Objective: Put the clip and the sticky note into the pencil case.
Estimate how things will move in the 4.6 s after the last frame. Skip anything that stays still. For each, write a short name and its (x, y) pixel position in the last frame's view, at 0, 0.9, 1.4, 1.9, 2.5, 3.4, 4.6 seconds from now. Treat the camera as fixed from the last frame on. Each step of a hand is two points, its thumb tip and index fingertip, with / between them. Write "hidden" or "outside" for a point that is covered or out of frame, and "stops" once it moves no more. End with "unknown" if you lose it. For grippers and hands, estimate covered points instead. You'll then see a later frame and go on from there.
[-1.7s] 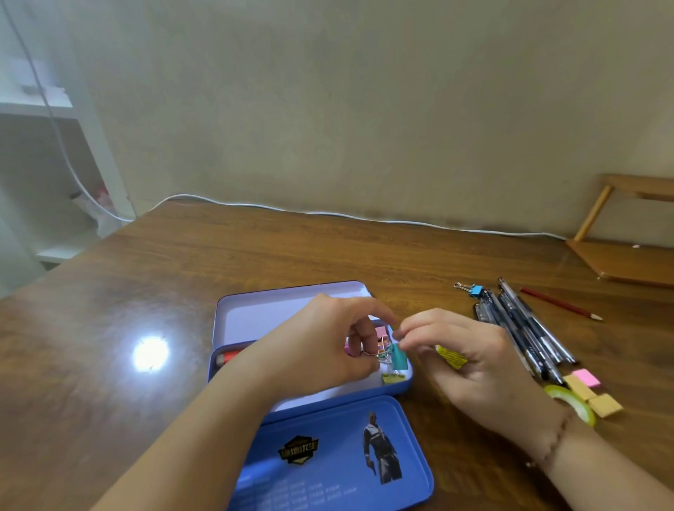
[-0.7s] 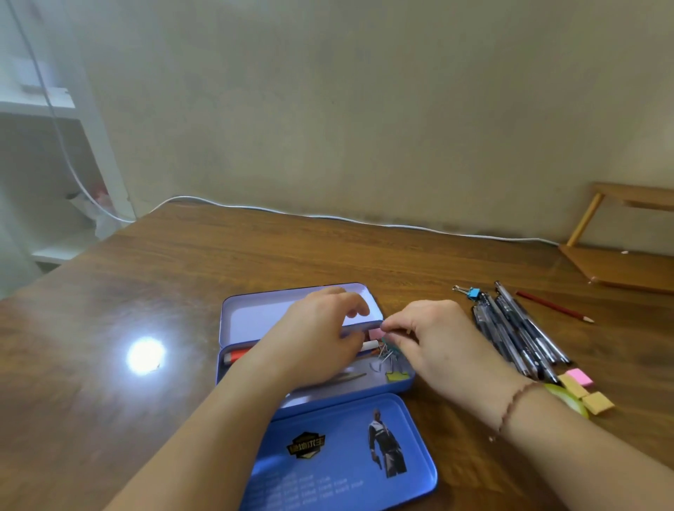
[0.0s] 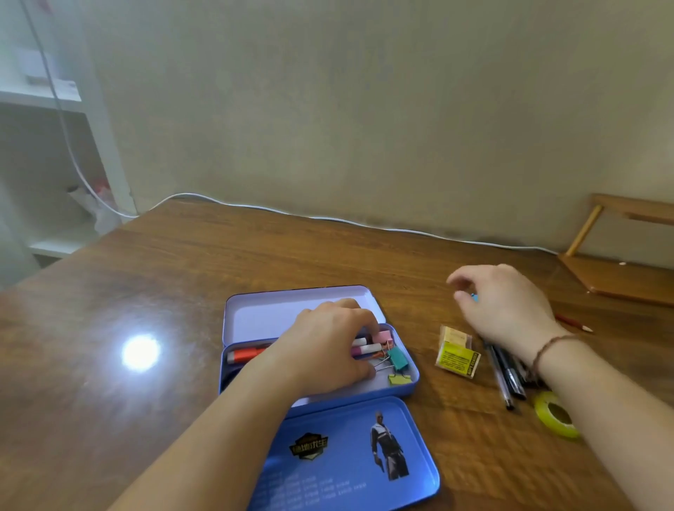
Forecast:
blue binder clip: (475, 298) (397, 325) (380, 371) (368, 331) stops
yellow sticky note pack: (457, 353) (457, 353) (457, 353) (457, 353) (460, 352) (443, 348) (315, 387)
left hand: (380, 364)/(385, 331) (363, 380)/(370, 335) (359, 369)/(364, 333) (373, 377)/(373, 335) (377, 385)/(379, 333) (431, 366)/(439, 350) (292, 351)/(304, 324)
right hand: (457, 287)/(445, 280) (398, 308)/(402, 306) (371, 329)/(377, 339) (448, 327)/(442, 324) (444, 363)/(449, 354) (459, 335)/(442, 339) (321, 369)/(313, 374)

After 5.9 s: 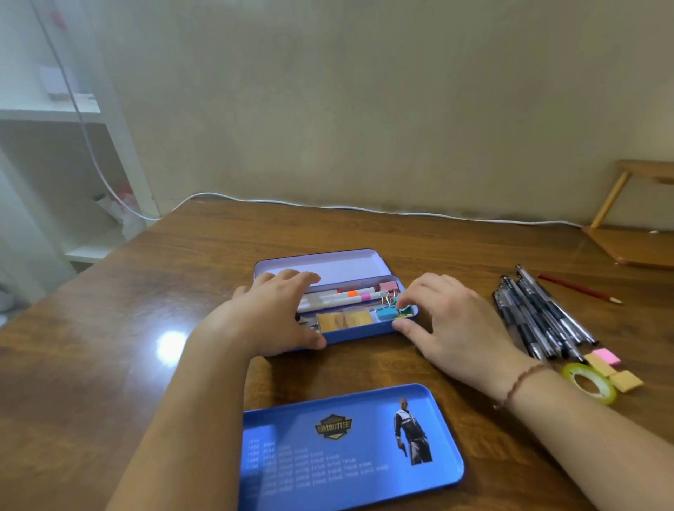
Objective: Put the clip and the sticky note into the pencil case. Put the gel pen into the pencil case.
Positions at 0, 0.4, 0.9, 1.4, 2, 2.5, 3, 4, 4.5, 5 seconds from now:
blue printed tin tray: (342, 448) (355, 449) (440, 430) (469, 441) stops
black gel pen: (510, 332) (510, 332) (523, 338) (473, 306) (470, 384) (442, 393) (443, 402) (440, 395) (463, 395) (463, 395)
black gel pen: hidden hidden hidden hidden hidden hidden (537, 319) (593, 296) (497, 366) (442, 416)
left hand: (327, 339)/(320, 269) (382, 315)/(385, 277) (416, 381)/(413, 378) (468, 313)/(466, 318) (468, 378)/(463, 382) (425, 405)/(430, 389) (428, 403)/(436, 388) (417, 391)/(435, 391) (447, 361)/(450, 341) (414, 356)/(418, 355)
right hand: (392, 321)/(396, 312) (416, 386)/(405, 379) (499, 318)/(530, 332) (475, 330)/(484, 335) (489, 379)/(485, 374) (485, 395)/(472, 377) (511, 335)/(554, 348) (644, 251)/(650, 231) (459, 376)/(447, 336) (451, 427)/(447, 418)

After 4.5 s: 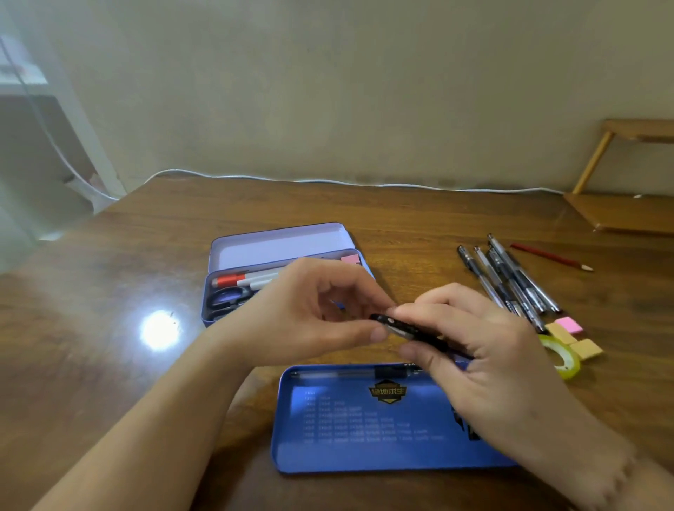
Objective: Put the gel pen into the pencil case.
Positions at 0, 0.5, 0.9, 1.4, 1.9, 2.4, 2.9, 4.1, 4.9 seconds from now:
black gel pen: (432, 338) (375, 392) (363, 382) (378, 380) (371, 381) stops
black gel pen: (483, 280) (483, 280) (483, 280) (486, 282) (473, 278) (418, 275) (379, 349) (372, 395) (369, 392)
left hand: (385, 335)/(390, 314) (348, 331)/(356, 330) (345, 391)/(358, 357) (352, 384)/(363, 364) (365, 368)/(372, 341) (415, 300)/(410, 318) (379, 342)/(375, 368) (354, 398)/(370, 369) (354, 392)/(371, 367)
right hand: (400, 350)/(386, 309) (385, 403)/(387, 393) (361, 400)/(373, 386) (477, 299)/(503, 304) (490, 283)/(501, 300) (381, 357)/(389, 351) (437, 339)/(419, 319) (441, 374)/(433, 367) (492, 305)/(524, 313)

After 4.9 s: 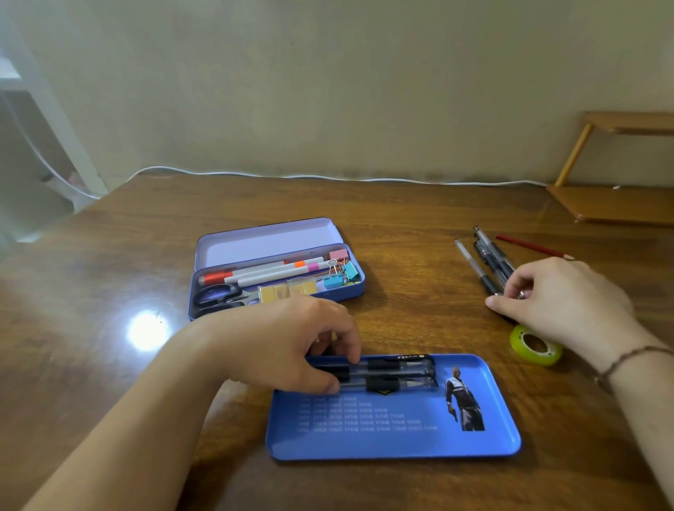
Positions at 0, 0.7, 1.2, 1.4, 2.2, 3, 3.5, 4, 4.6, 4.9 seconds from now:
black gel pen: (480, 274) (340, 384) (378, 311) (367, 380) (365, 397) stops
black gel pen: hidden hidden (499, 277) (499, 277) (499, 277) (391, 249) (367, 350) (358, 412) stops
left hand: (344, 385)/(361, 360) (384, 325)/(411, 289) (369, 277)/(352, 245) (331, 234)/(339, 248) (357, 394)/(380, 346) (388, 272)/(394, 265) (380, 344)/(399, 352) (361, 370)/(380, 324) (367, 388)/(394, 340) (372, 333)/(387, 310)
right hand: (479, 295)/(509, 303) (414, 306)/(395, 290) (398, 339)/(385, 333) (393, 383)/(384, 380) (414, 333)/(421, 335) (399, 316)/(406, 322) (436, 314)/(423, 298) (433, 409)/(419, 390) (461, 294)/(485, 300) (496, 286)/(528, 295)

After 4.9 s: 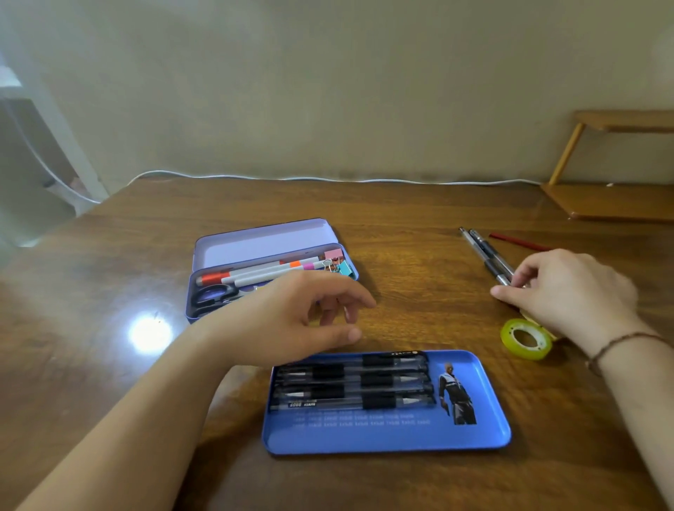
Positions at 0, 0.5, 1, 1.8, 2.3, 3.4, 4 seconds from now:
black gel pen: (491, 263) (393, 253) (378, 283) (349, 403) (353, 411) stops
black gel pen: (499, 260) (499, 260) (499, 260) (499, 260) (499, 260) (384, 230) (362, 345)
left hand: (363, 329)/(378, 306) (369, 295)/(374, 235) (377, 300)/(394, 233) (341, 337)/(362, 313) (317, 426)/(377, 343) (360, 263)/(367, 277) (370, 337)/(359, 367)
right hand: (487, 283)/(519, 291) (445, 267)/(444, 285) (365, 349)/(364, 345) (389, 403)/(388, 398) (385, 423)/(397, 410) (426, 273)/(425, 266) (420, 286)/(409, 254)

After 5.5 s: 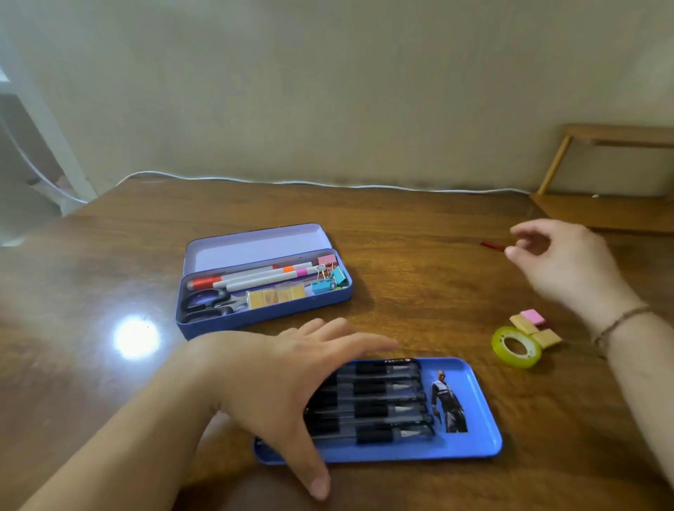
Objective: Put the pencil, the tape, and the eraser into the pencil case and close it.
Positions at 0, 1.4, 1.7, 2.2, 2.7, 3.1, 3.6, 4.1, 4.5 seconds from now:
yellow-green tape roll: (516, 347) (516, 347) (516, 347) (451, 383) stops
yellow eraser: (547, 338) (547, 338) (547, 338) (547, 338) (546, 340) (533, 355) (524, 364) (457, 422) (457, 418)
left hand: (330, 491)/(408, 339) (350, 356)/(379, 328) stops
right hand: (501, 249)/(502, 234) (468, 379)/(459, 347) (509, 367)/(490, 312) (455, 418)/(430, 334) (516, 352)/(534, 329) (536, 352)/(531, 344) (520, 377)/(514, 340) (463, 435)/(469, 428) (479, 388)/(471, 378)

